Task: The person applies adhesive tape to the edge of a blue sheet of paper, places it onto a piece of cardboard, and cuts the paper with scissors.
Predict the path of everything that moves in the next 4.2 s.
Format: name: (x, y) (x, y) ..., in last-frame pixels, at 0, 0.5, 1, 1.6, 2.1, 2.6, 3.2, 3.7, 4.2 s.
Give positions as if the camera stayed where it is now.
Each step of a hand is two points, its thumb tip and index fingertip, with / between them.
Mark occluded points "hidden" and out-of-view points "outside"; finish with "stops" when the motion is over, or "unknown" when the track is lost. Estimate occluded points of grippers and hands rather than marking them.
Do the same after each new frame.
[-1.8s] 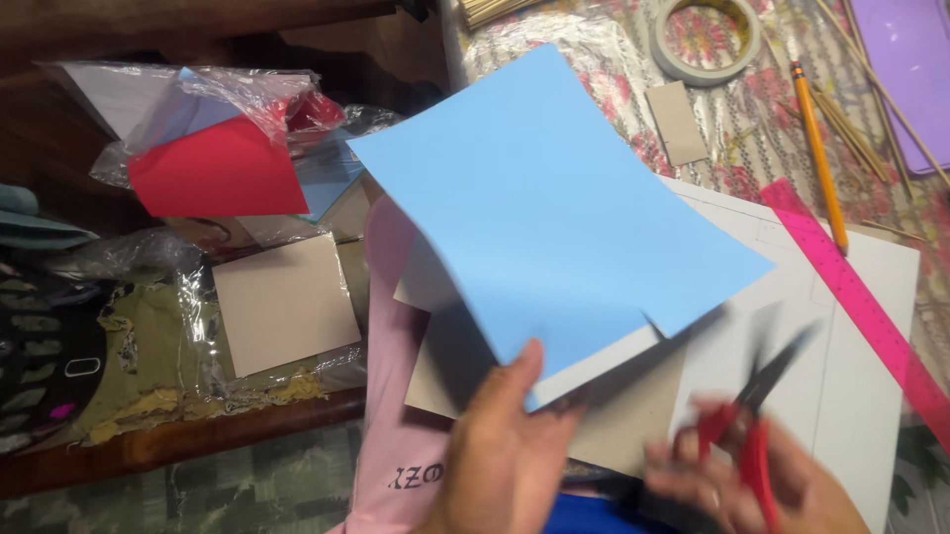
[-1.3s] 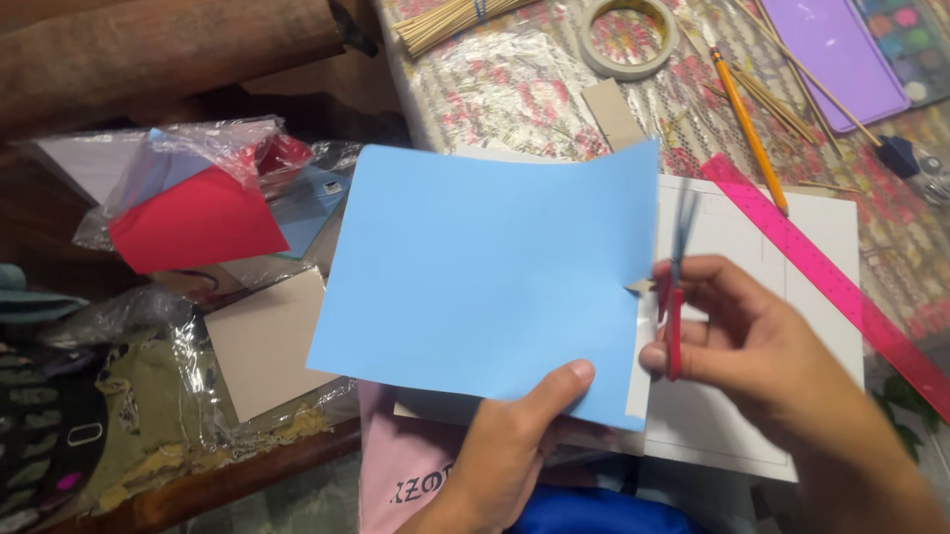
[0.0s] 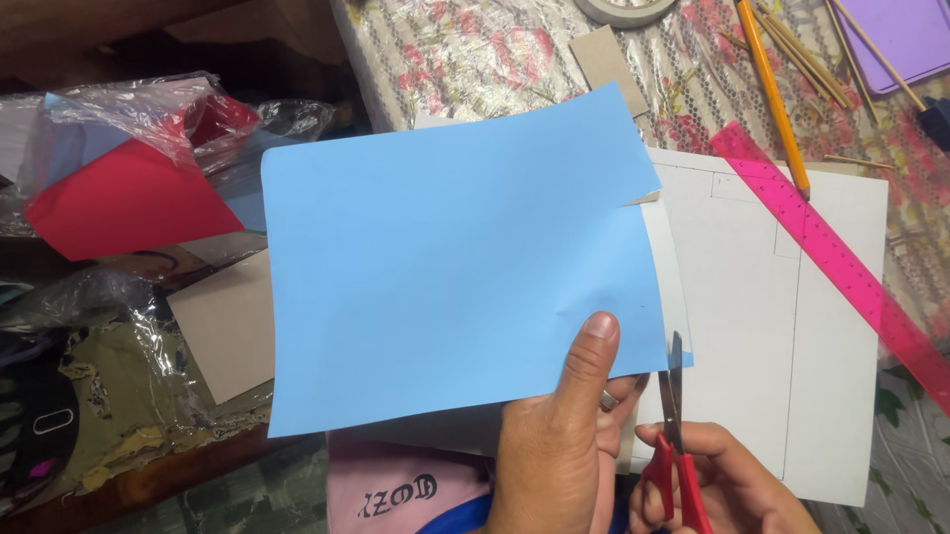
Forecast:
red-handled scissors: (672, 442) (664, 432) (659, 422) (665, 418) (665, 414) (660, 402) (657, 401) (655, 393) (655, 391)
left hand: (595, 322)/(597, 290) (592, 318)/(597, 286) (587, 304)/(598, 274) (597, 311)/(602, 284) (598, 312)/(602, 281) (615, 319)/(614, 300) (614, 322)/(616, 315) (620, 331)/(615, 328) (621, 339)/(612, 333)
right hand: (778, 495)/(646, 437) (655, 508)/(643, 427) (652, 504)/(629, 414) (657, 498)/(633, 408) (658, 495)/(639, 409) (656, 482)/(632, 397) (651, 475)/(633, 395) (650, 464)/(630, 396) (646, 452)/(629, 399)

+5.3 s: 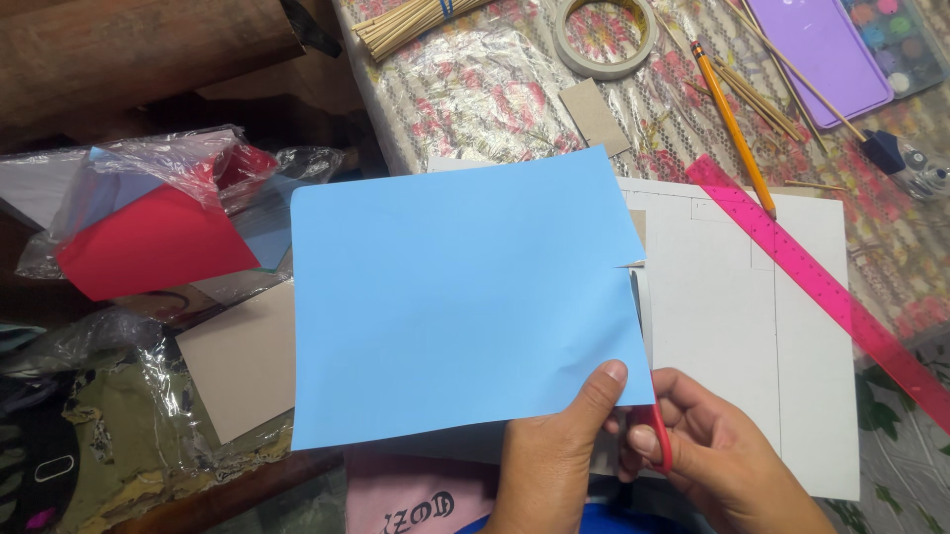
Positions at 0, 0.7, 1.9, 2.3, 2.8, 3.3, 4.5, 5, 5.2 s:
large blue paper sheet: (463, 300) (460, 301) (455, 297) (421, 232) outside (461, 14) (443, 35) stops
red-handled scissors: (650, 398) (649, 396) (642, 371) (724, 302) (702, 288) (720, 287) (699, 286) (691, 362) (683, 408)
narrow blue paper strip with tape: hidden hidden hidden (553, 315) (553, 315) (556, 320) (557, 329) (581, 345) (587, 347)
left hand: (615, 370)/(606, 355) (612, 370)/(605, 355) (601, 368)/(596, 355) (522, 267)/(522, 255) outside (567, 76)/(563, 83) (542, 332)/(554, 332) (565, 352)/(568, 372) (570, 347)/(573, 368)
right hand: (642, 433)/(621, 398) (638, 425)/(617, 367) (638, 423)/(624, 369) (741, 345)/(753, 309) (709, 312)/(720, 309) (572, 326)/(536, 318) (708, 321)/(734, 302) (749, 396)/(699, 343) (696, 475)/(655, 412)

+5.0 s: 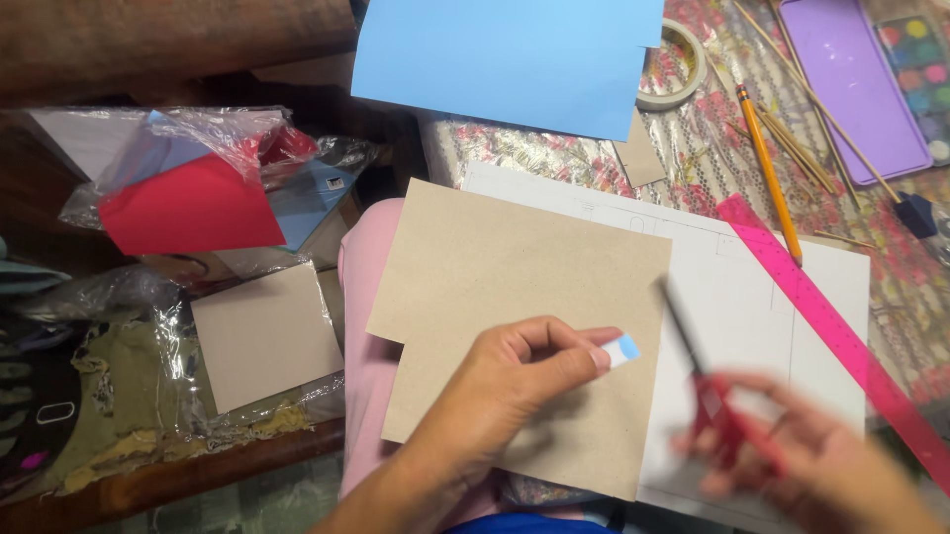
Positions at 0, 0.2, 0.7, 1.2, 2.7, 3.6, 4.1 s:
red-handled scissors: (710, 389) (695, 435) (665, 446) (652, 452) (661, 417) (720, 137) (728, 152)
narrow blue paper strip with tape: (612, 353) (617, 355) (618, 367) (615, 380) (637, 337) (598, 246) (622, 302)
tiny blue paper offcut: hidden hidden hidden hidden (654, 330) (646, 215) (646, 215)
left hand: (599, 356)/(598, 377) (605, 351)/(603, 373) (603, 358)/(601, 378) (606, 371)/(598, 385) (627, 325)/(616, 343) (596, 250)/(594, 255) (576, 325)/(584, 317)
right hand: (764, 430)/(715, 374) (700, 504)/(662, 438) (681, 496)/(640, 449) (658, 505)/(630, 464) (685, 483)/(640, 434) (716, 202)/(706, 195) (681, 283)/(673, 262)

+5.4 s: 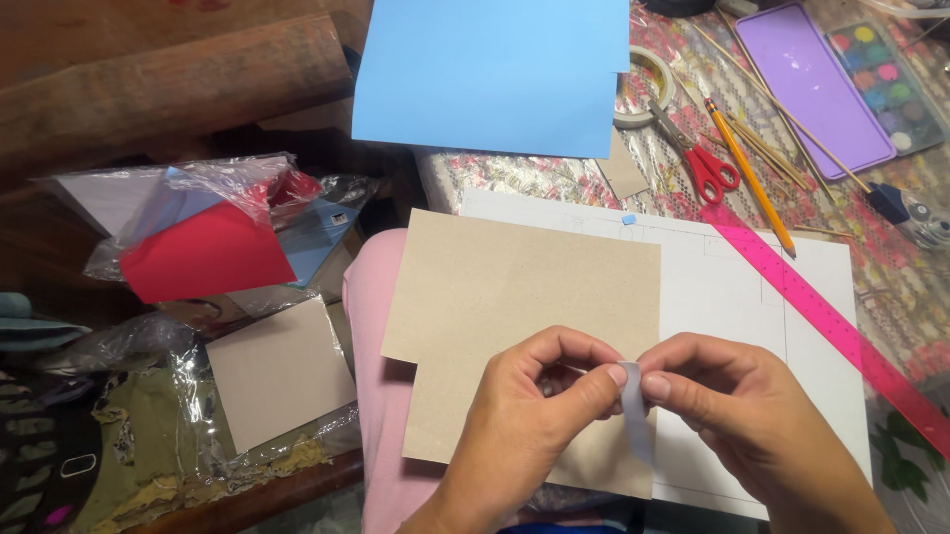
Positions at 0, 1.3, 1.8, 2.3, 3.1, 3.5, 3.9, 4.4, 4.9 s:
narrow blue paper strip with tape: (634, 403) (646, 371) (645, 367) (641, 367) (646, 365) (653, 365) stops
left hand: (619, 372)/(620, 367) (630, 395)/(632, 371) (636, 385)/(636, 367) (628, 389)/(627, 360) (630, 371)/(636, 363) (643, 383)/(646, 365) (650, 390)/(653, 365) (652, 391)/(652, 367) (644, 385)/(644, 371)
right hand: (658, 382)/(639, 379) (662, 383)/(654, 377) (664, 379)/(652, 374) (663, 376)/(657, 365) (662, 388)/(668, 364) (658, 391)/(669, 361) (668, 398)/(675, 369) (670, 398)/(677, 368) (659, 402)/(666, 374)

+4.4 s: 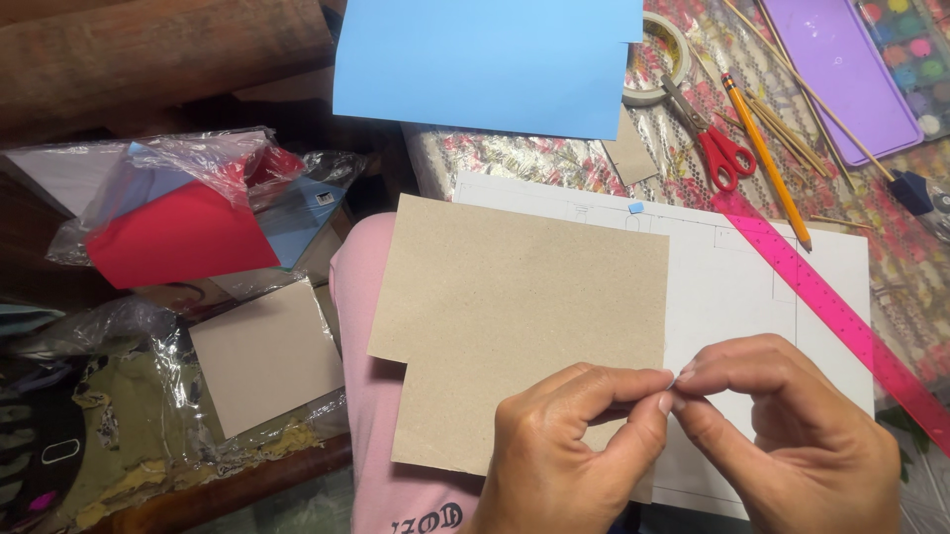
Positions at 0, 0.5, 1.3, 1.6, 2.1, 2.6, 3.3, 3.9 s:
left hand: (664, 407)/(664, 380) (655, 399)/(654, 382) (650, 399)/(662, 387) (646, 399)/(661, 390) (659, 414)/(668, 395) (667, 422)/(673, 398) (665, 421)/(672, 400) (653, 406)/(665, 396)
right hand: (681, 409)/(690, 379) (667, 412)/(678, 384) (670, 419)/(680, 380) (665, 418)/(682, 389) (674, 411)/(696, 385) (680, 419)/(697, 390) (679, 422)/(695, 394) (672, 423)/(698, 399)

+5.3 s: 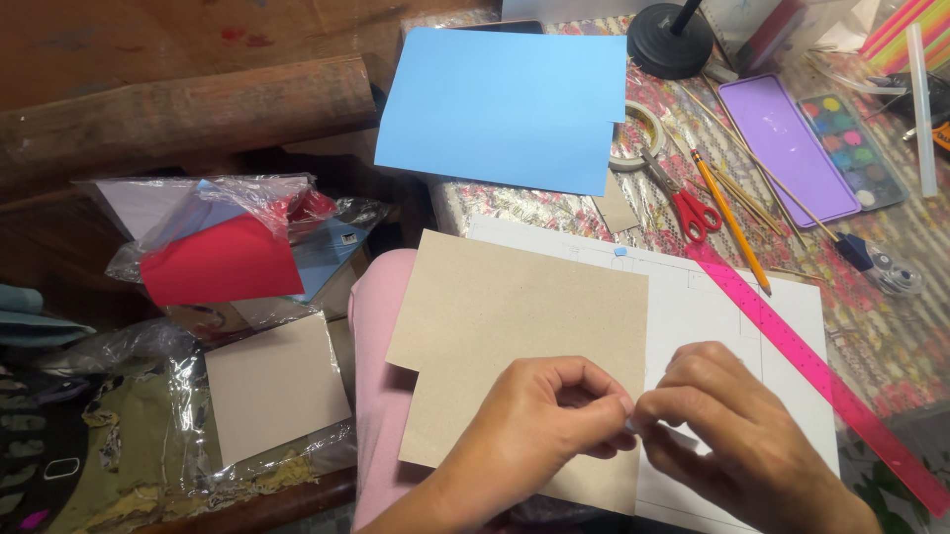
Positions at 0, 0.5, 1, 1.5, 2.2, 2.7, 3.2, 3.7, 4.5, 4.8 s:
large notched cardboard sheet: (520, 368) (520, 368) (520, 368) (520, 368) (520, 368) (520, 368) (588, 395) (653, 445) stops
narrow blue paper strip with tape: (631, 421) (577, 350) (571, 339) (559, 305) (602, 367) (676, 338) (777, 326) (577, 336) (580, 329) (578, 328)
white tape backing strip: (671, 432) (806, 303) (803, 233) (801, 175) (731, 155) (731, 155) (731, 155) (731, 155) (731, 155) hidden
left hand: (623, 404)/(630, 414) (538, 325)/(551, 343) (538, 318)/(554, 336) (507, 297)/(524, 310) (538, 358)/(558, 372) (450, 296)/(450, 291) (473, 302)/(467, 281) (526, 331)/(522, 330) (543, 320)/(534, 321) (541, 325)/(533, 321)
right hand: (641, 434)/(647, 409) (787, 319)/(783, 301) (615, 383)/(611, 329) (799, 211)/(802, 198) (647, 376)/(658, 335) (714, 351)/(710, 339) (795, 321)/(758, 320) (621, 343)/(615, 353) (629, 354)/(633, 358) (626, 355)/(632, 356)

